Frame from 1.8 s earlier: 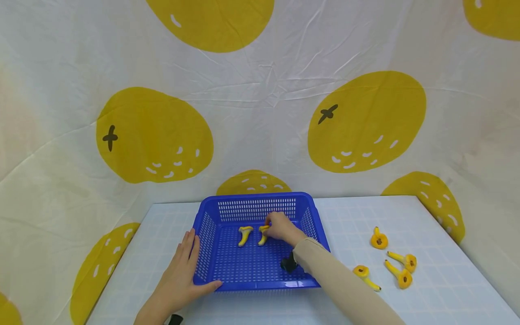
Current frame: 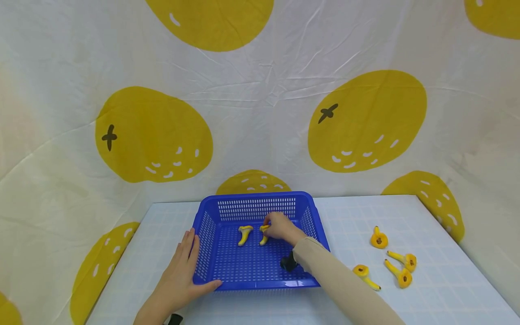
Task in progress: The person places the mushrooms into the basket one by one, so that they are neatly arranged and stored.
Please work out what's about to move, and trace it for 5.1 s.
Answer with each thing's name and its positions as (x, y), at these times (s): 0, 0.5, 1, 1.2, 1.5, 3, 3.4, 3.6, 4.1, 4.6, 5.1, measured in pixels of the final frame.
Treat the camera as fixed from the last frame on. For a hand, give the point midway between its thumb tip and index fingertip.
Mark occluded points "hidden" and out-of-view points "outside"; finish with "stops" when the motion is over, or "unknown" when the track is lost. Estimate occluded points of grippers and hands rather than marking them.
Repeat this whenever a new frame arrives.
right hand: (264, 233) (262, 233) (262, 233) (261, 233) (261, 227) (271, 197) (291, 199) (310, 199) (351, 208) (372, 227) (370, 251)

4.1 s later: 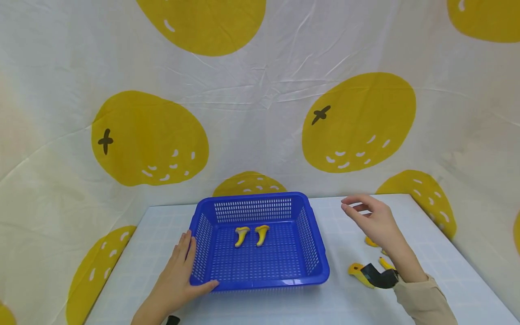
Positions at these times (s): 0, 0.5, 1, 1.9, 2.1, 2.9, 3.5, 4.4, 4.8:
yellow chanterelle mushroom: (360, 274) (360, 274) (360, 274) (358, 276) (356, 277) (353, 280) (352, 279) (352, 271) (352, 265)
right hand: (344, 206) (365, 225) (364, 248) (355, 274) (354, 277) (348, 281) (346, 279) (345, 269) (345, 263)

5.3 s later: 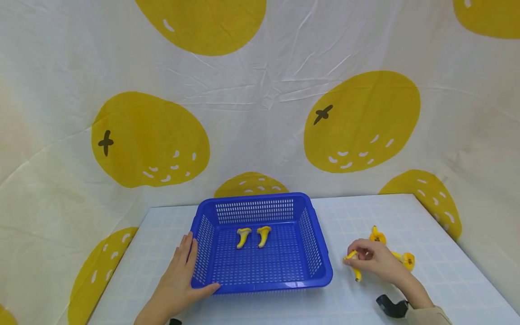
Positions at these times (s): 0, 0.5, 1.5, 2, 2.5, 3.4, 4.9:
yellow chanterelle mushroom: (355, 265) (354, 259) (350, 248) (342, 238) (333, 229) (312, 213) (282, 212)
right hand: (348, 260) (347, 255) (344, 244) (336, 234) (329, 225) (308, 209) (277, 211)

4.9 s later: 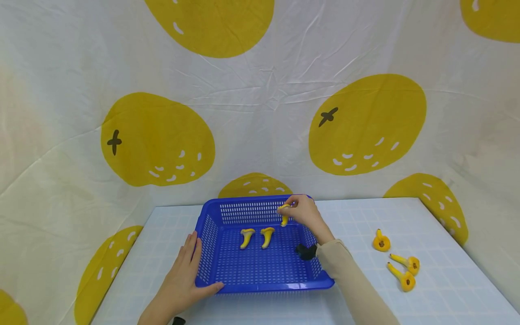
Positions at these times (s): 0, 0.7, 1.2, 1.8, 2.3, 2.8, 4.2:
yellow chanterelle mushroom: (285, 213) (285, 221) (285, 228) (286, 232) stops
right hand: (281, 212) (281, 220) (280, 227) (282, 230) (285, 232) stops

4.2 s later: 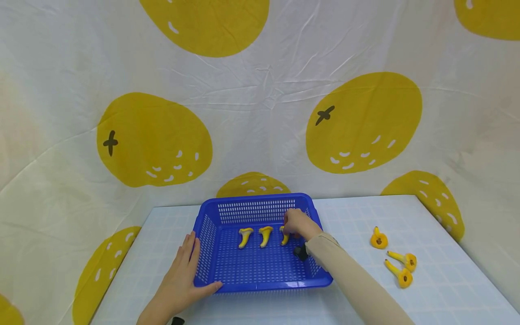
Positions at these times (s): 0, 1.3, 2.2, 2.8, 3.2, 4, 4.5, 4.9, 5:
right hand: (284, 232) (276, 215) (295, 185) (326, 184) (347, 189) (406, 218) (424, 242) (423, 250) (419, 251)

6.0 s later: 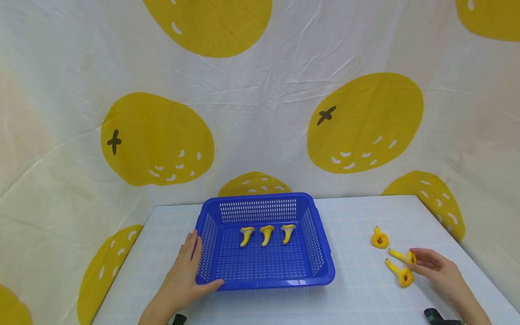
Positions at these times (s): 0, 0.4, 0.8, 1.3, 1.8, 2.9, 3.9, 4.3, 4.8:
yellow chanterelle mushroom: (405, 257) (404, 256) (405, 256) (406, 255) (408, 252) (392, 237) (364, 221) (353, 215) (339, 210)
right hand: (411, 258) (413, 255) (416, 257) (418, 255) (421, 251) (404, 233) (376, 215) (364, 210) (347, 202)

